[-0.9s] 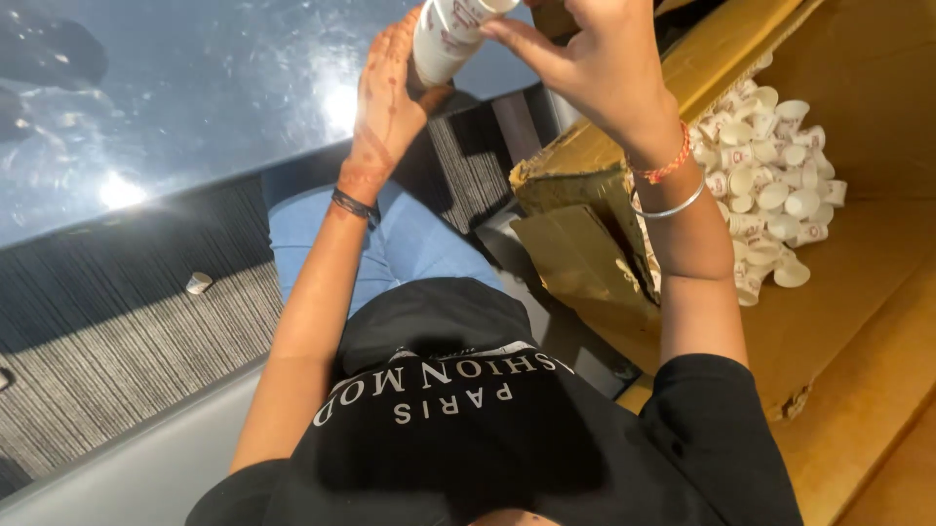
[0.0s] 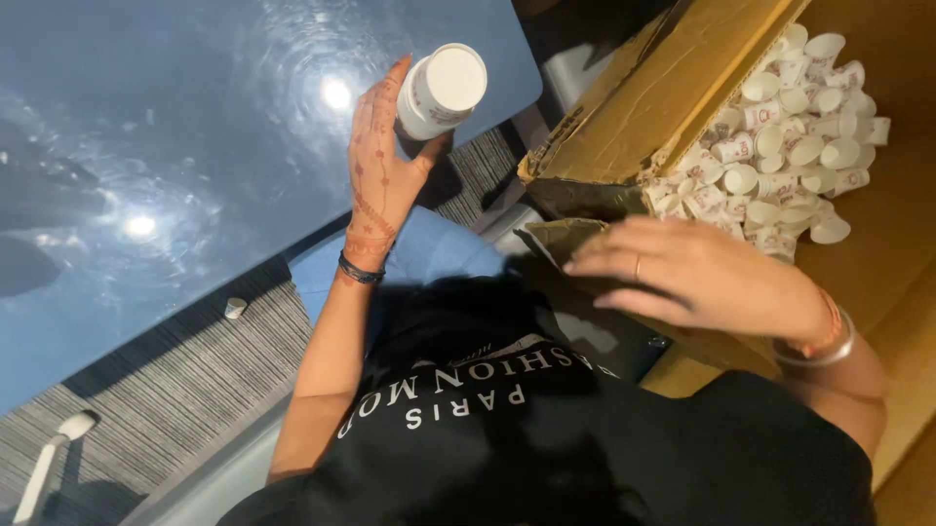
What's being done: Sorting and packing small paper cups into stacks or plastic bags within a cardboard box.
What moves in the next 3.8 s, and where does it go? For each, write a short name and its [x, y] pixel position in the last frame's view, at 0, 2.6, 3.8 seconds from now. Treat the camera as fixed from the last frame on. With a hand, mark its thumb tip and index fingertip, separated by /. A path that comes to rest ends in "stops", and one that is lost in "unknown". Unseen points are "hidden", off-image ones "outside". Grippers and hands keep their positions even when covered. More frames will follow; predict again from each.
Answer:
tall stack of white paper cups: [442, 91] [525, 140] [525, 140]
left hand: [449, 137]/[404, 60] [678, 206]/[642, 123] [477, 84]/[488, 81]

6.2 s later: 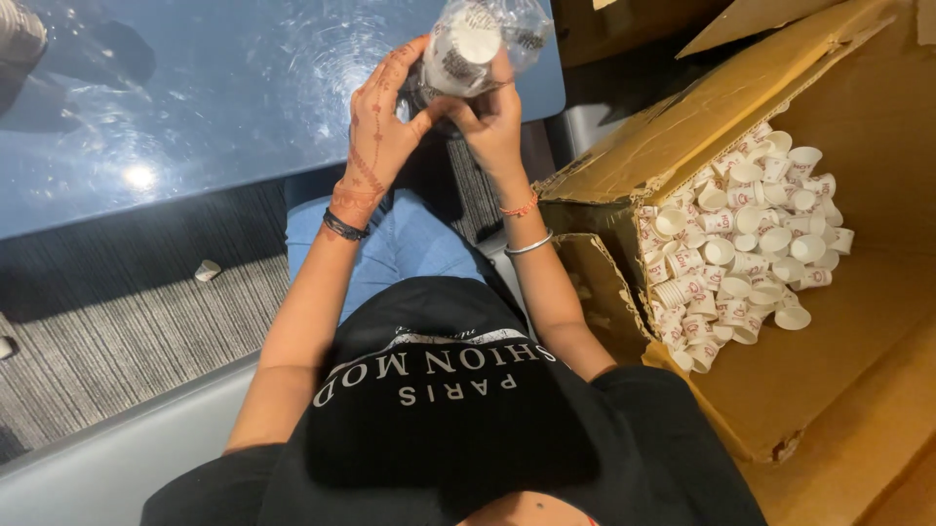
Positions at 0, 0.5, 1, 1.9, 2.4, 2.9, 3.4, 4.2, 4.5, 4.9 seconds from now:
tall stack of white paper cups: [461, 56] [446, 51] [452, 71] [434, 55] [443, 44] [410, 41] [409, 39] [425, 28] stops
clear printed plastic sleeve: [483, 47] [460, 47] [457, 72] [436, 59] [442, 51] [415, 47] [413, 45] [426, 32] stops
left hand: [451, 108]/[425, 41] [443, 133]/[411, 36] [455, 117]/[428, 38] [440, 121]/[406, 47] [406, 99]/[392, 103] [430, 110]/[426, 104] [423, 99]/[383, 54] [412, 85]/[398, 75] [421, 88]/[399, 83] [418, 95]/[405, 85]
right hand: [444, 102]/[483, 38] [428, 109]/[448, 68] [440, 124]/[471, 60] [462, 98]/[468, 63] [438, 110]/[453, 119] [445, 107]/[448, 98] [449, 110]/[449, 103] [443, 80]/[464, 57] [448, 76]/[458, 73] [443, 80]/[460, 23]

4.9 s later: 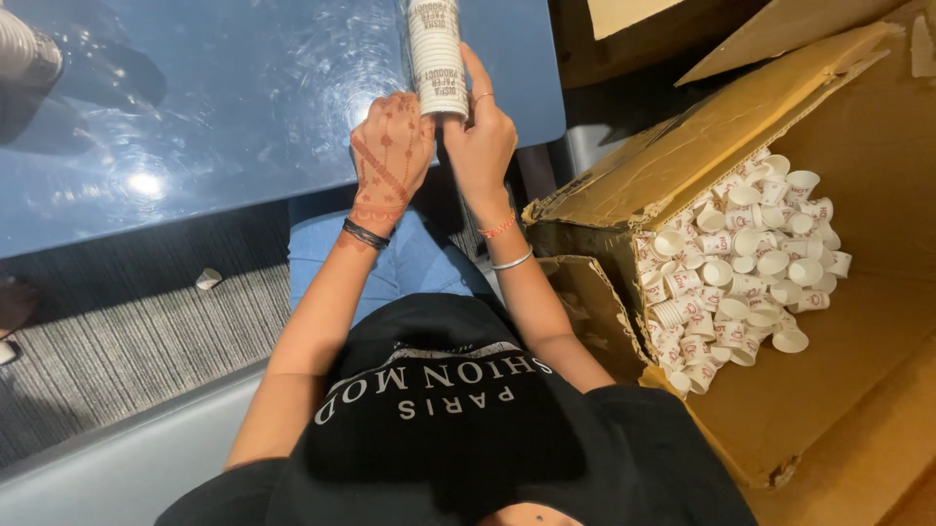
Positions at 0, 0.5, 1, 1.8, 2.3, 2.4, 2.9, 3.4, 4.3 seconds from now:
tall stack of white paper cups: [436, 48] [455, 68] [399, 65] [423, 72] [429, 83] [430, 84] [431, 85] [427, 88] [427, 77]
clear printed plastic sleeve: [436, 50] [455, 68] [399, 65] [423, 76] [429, 87] [430, 88] [431, 89] [427, 92] [427, 81]
left hand: [427, 116]/[415, 106] [436, 111]/[427, 52] [400, 92]/[389, 34] [430, 128]/[419, 62] [434, 131]/[426, 64] [434, 129]/[426, 63] [433, 129]/[424, 61] [433, 131]/[423, 66] [431, 127]/[421, 58]
right hand: [452, 101]/[470, 49] [479, 105]/[495, 69] [462, 109]/[459, 69] [431, 126]/[450, 74] [429, 124]/[452, 77] [429, 125]/[453, 78] [431, 127]/[455, 76] stops

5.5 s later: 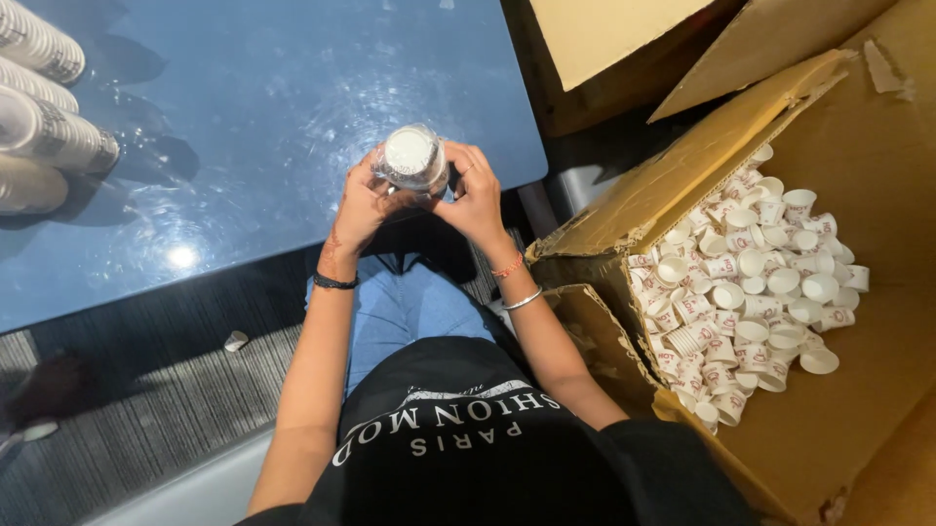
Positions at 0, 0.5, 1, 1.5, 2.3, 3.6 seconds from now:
tall stack of white paper cups: [412, 162] [421, 167] [404, 150] [394, 135] [79, 227] [69, 231]
clear printed plastic sleeve: [412, 165] [421, 169] [404, 152] [394, 135] [79, 227] [69, 231]
left hand: [421, 194]/[411, 143] [433, 202]/[416, 141] [426, 189]/[394, 121] [412, 175]/[365, 125] [133, 212]/[31, 249] [363, 208]/[349, 184]
right hand: [417, 189]/[434, 149] [421, 193]/[435, 157] [424, 190]/[436, 142] [409, 198]/[423, 151] [416, 183]/[410, 176] [402, 173]/[402, 157]

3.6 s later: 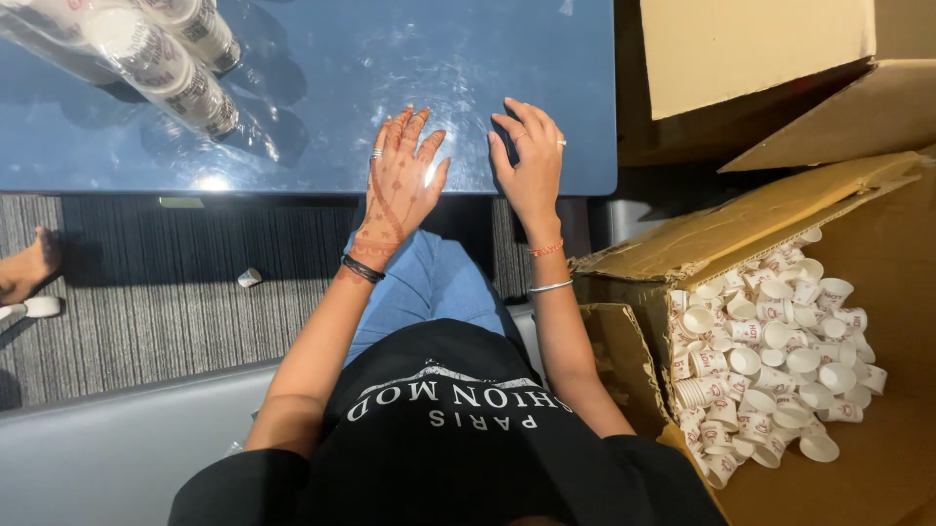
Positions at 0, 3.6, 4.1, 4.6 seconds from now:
crumpled bunch of clear plastic bags: hidden [767, 411] [732, 380] [732, 380]
right hand: [492, 137]/[497, 122] [774, 429]/[800, 397] [574, 484]/[582, 477] [561, 498]/[559, 491]

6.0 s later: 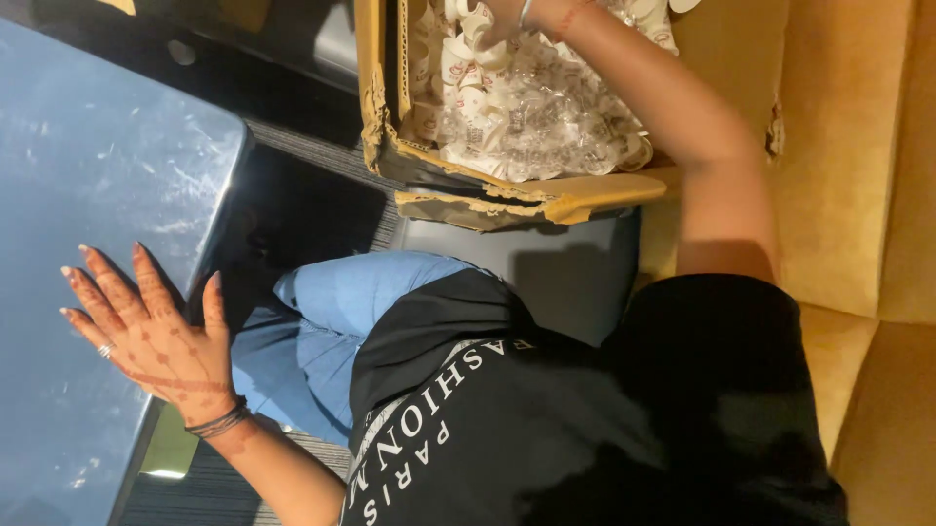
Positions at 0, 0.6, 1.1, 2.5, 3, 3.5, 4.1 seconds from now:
short stack of white paper cups: hidden hidden hidden [75, 220] [95, 219] [137, 199] [144, 204]
short stack of white paper cups: hidden hidden hidden hidden hidden [151, 156] [120, 196]
left hand: [218, 276]/[136, 248] [197, 279]/[111, 257] [157, 277]/[103, 264] [149, 242]/[11, 240] [151, 242]/[61, 224] [175, 218]/[76, 199] [181, 215]/[78, 193]
right hand: [477, 59]/[475, 4] [461, 60]/[479, 39] unknown

